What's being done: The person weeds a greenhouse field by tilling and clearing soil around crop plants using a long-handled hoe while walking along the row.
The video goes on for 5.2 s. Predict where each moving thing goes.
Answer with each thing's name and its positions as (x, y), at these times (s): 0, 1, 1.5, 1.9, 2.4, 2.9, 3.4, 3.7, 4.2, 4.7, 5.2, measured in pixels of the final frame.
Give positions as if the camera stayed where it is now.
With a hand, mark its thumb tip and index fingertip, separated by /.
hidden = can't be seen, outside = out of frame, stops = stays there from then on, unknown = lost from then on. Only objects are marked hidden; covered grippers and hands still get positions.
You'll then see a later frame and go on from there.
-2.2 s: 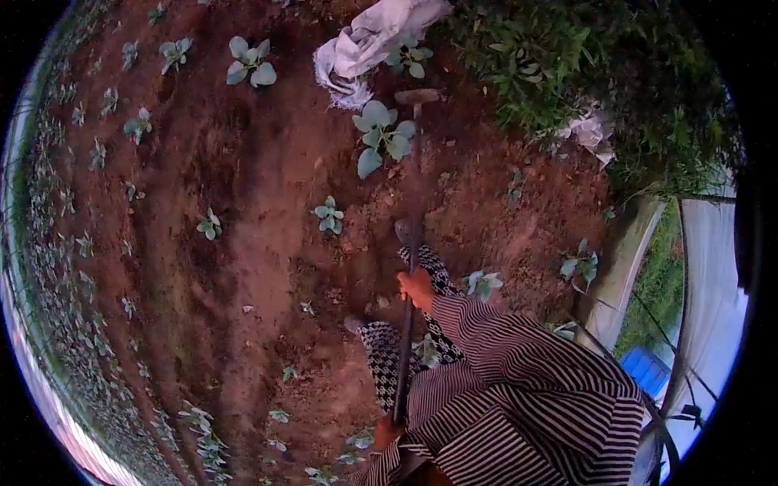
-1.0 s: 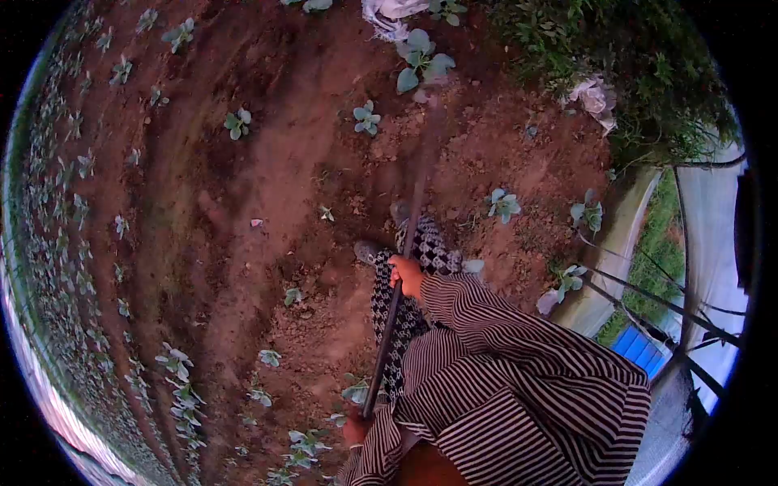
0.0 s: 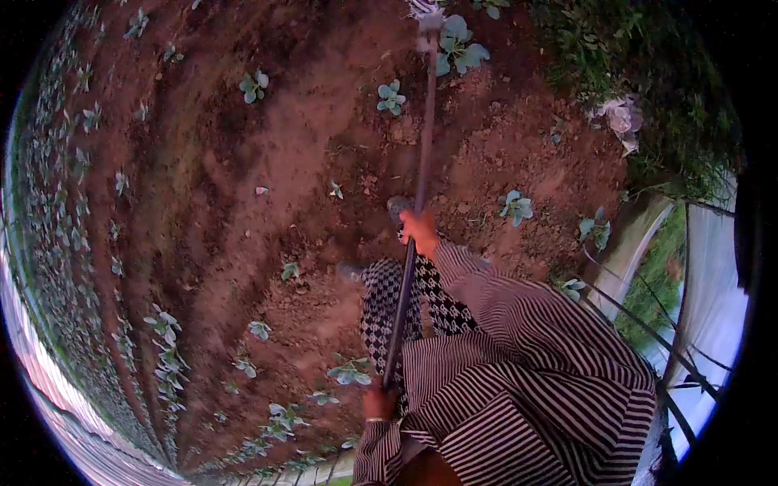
long-handled hoe: (421, 200) (382, 251) (384, 260) (364, 285) (325, 330) (335, 297) (327, 333) (312, 348) (280, 386) (280, 369) (282, 392)
left hand: (397, 388)/(385, 378) (347, 378)/(341, 369) (359, 377)/(352, 367) (350, 395)/(343, 384) (316, 416)/(312, 410) (334, 398)/(329, 390) (318, 418)/(313, 414) (314, 420)/(309, 411) (276, 441)/(276, 437) (284, 430)/(281, 424) (275, 446)/(272, 444)
right hand: (404, 214)/(405, 220) (368, 250)/(373, 255) (372, 269)/(374, 274) (337, 317)/(345, 323) (315, 344)/(317, 347) (331, 309)/(335, 313) (316, 344)/(322, 348) (292, 368)/(299, 371) (280, 386)/(282, 388) (277, 371)/(279, 374) (278, 392)/(286, 396)

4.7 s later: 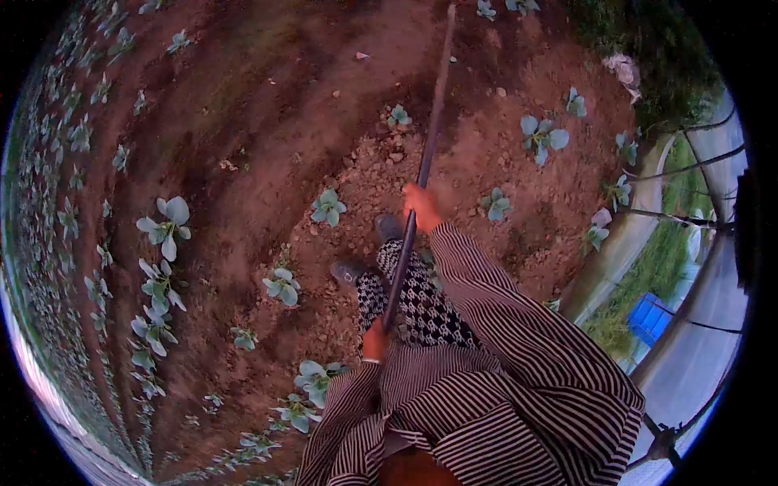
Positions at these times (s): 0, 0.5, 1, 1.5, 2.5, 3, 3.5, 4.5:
long-handled hoe: (425, 170) (415, 226) (390, 237) (331, 303) (323, 333) (272, 393) (260, 404) (268, 393)
left hand: (392, 333)/(383, 324) (373, 375)/(366, 371) (338, 377)/(333, 367) (332, 410)/(324, 404) (312, 429)/(305, 417) (260, 438)/(256, 430) (266, 443)/(263, 436) (265, 450)/(263, 445)
right hand: (409, 189)/(409, 197) (398, 241)/(410, 248) (360, 271)/(372, 282) (317, 330)/(322, 339) (313, 342)/(316, 345) (264, 391)/(273, 396) (248, 415)/(251, 419) (264, 398)/(265, 400)

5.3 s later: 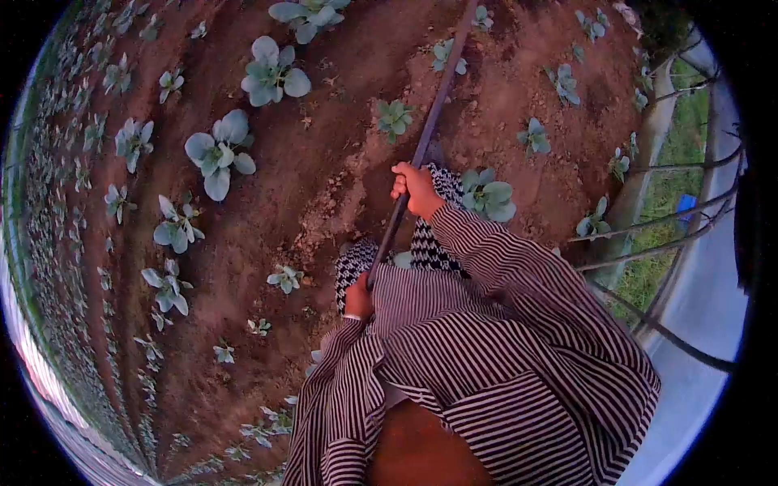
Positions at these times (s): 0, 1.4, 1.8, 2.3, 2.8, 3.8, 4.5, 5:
long-handled hoe: (423, 146) (381, 233) (342, 232) (301, 315) (302, 286) (261, 363) (251, 384) (254, 393)
left hand: (371, 288)/(367, 276) (350, 363)/(344, 361) (328, 366)/(324, 358) (287, 410)/(286, 403) (297, 387)/(294, 379) (257, 429)/(255, 424) (250, 432)/(247, 426) (245, 446)/(242, 438)
right hand: (396, 167)/(409, 174) (361, 259)/(368, 263) (322, 249)/(333, 256) (301, 319)/(303, 322) (297, 296)/(299, 301) (253, 373)/(258, 378) (247, 382)/(250, 387) (247, 397)/(253, 401)

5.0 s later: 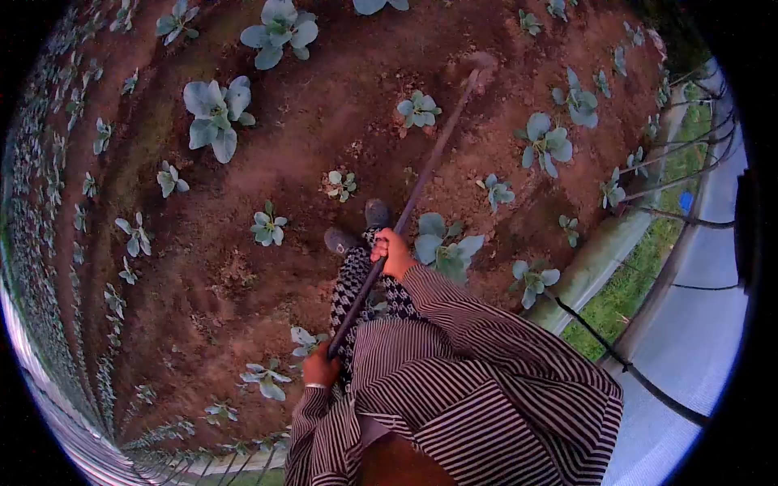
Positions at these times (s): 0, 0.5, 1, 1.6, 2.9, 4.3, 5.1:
long-handled hoe: (407, 213) (404, 202) (310, 271) (289, 286) (245, 328) (234, 359) (198, 387)
left hand: (338, 357)/(330, 340) (361, 331)/(353, 319) (278, 371)/(273, 362) (253, 383)/(249, 371) (228, 404)/(227, 400) (220, 416)/(219, 408) (196, 433)/(195, 428)
right hand: (380, 231)/(391, 240) (392, 201)/(400, 208) (294, 279)/(297, 288) (270, 300)/(272, 305) (238, 335)/(242, 338) (226, 364)/(232, 370) (200, 384)/(202, 388)

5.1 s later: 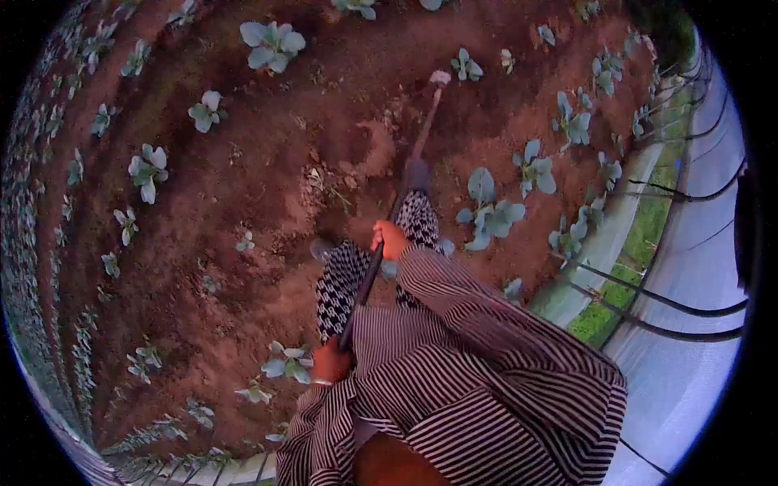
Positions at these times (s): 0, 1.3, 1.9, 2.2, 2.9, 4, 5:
long-handled hoe: (396, 209) (416, 180) (390, 229) (346, 263) (284, 297) (305, 264) (264, 307)
left hand: (347, 352)/(340, 343) (362, 328)/(352, 318) (342, 373)/(332, 363) (300, 376)/(294, 367) (255, 384)/(251, 382) (274, 376)/(268, 369) (244, 392)/(238, 387)
right hand: (376, 224)/(381, 229) (396, 189)/(404, 198) (371, 241)/(381, 248) (334, 267)/(343, 275) (281, 297)/(286, 302) (290, 281)/(295, 286) (256, 303)/(265, 310)

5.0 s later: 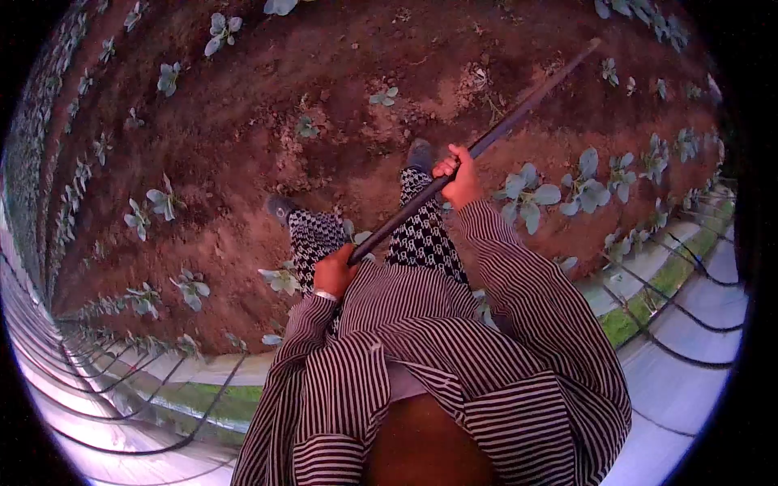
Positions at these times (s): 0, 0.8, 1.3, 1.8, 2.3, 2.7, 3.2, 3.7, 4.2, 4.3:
long-handled hoe: (472, 153) (302, 207) (306, 198) (242, 224) (226, 228) (222, 233) (225, 237) (178, 263) (166, 273) (167, 273)
left hand: (356, 264)/(350, 254) (235, 296)/(233, 288) (231, 290)/(226, 283) (196, 303)/(195, 299) (185, 294)/(185, 287) (181, 305)/(180, 299) (184, 291)/(183, 283) (150, 300)/(151, 294) (146, 317)/(145, 311) (148, 317)/(148, 311)
right hand: (454, 147)/(458, 159) (295, 204)/(300, 213) (271, 206)/(278, 218) (236, 228)/(237, 234) (214, 231)/(215, 239) (215, 237)/(216, 243) (205, 241)/(209, 248) (171, 260)/(174, 268) (161, 272)/(164, 280) (163, 270)/(166, 277)

